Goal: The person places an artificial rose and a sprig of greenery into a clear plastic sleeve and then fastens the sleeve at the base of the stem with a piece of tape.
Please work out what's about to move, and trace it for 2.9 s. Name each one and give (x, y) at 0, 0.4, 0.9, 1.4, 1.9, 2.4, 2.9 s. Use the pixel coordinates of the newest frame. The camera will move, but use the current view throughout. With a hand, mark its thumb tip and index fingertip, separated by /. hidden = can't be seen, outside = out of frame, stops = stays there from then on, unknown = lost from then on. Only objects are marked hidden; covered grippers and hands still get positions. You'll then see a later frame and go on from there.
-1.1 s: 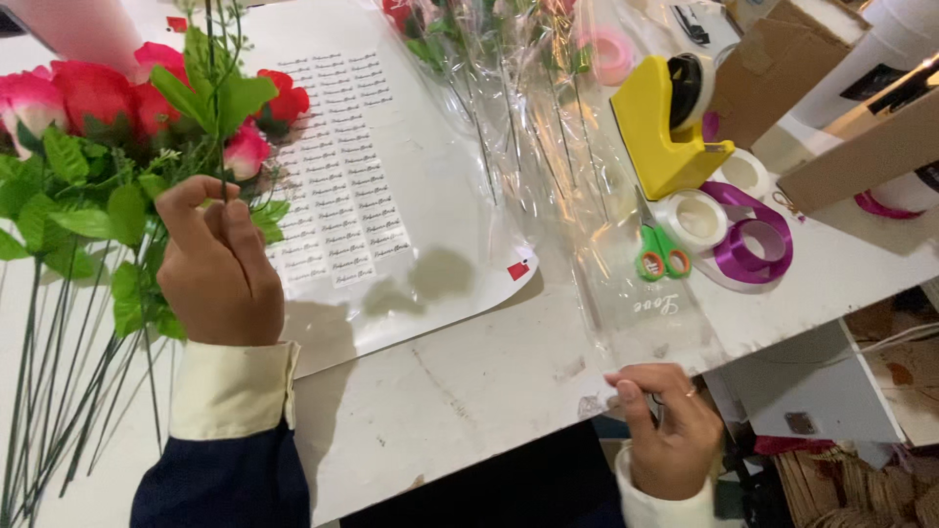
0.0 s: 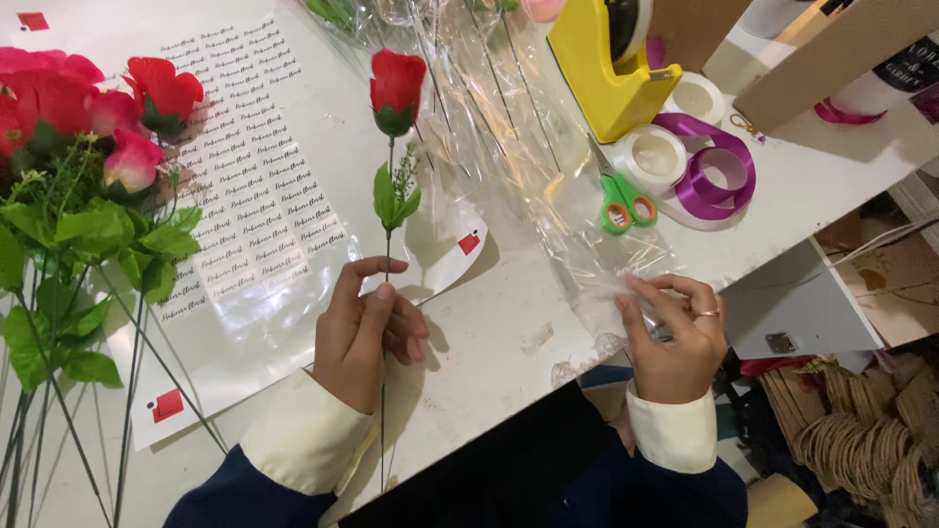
red artificial rose with greenery: (390, 220) (363, 209) (374, 214) (389, 284) (84, 278) outside (480, 285)
clear plastic sleeve: (572, 242) (615, 229) (697, 388) (614, 458) outside (531, 222) (542, 260)
left hand: (384, 284)/(402, 268) (370, 272)/(384, 249) (373, 277)/(386, 257) (365, 372)/(386, 332) (101, 383)/(90, 343) outside (403, 341)/(423, 321)
right hand: (613, 290)/(630, 276) (677, 247)/(688, 261) (722, 453)/(732, 369) (637, 397)/(615, 406) outside (545, 231)/(554, 234) (514, 259)/(530, 217)

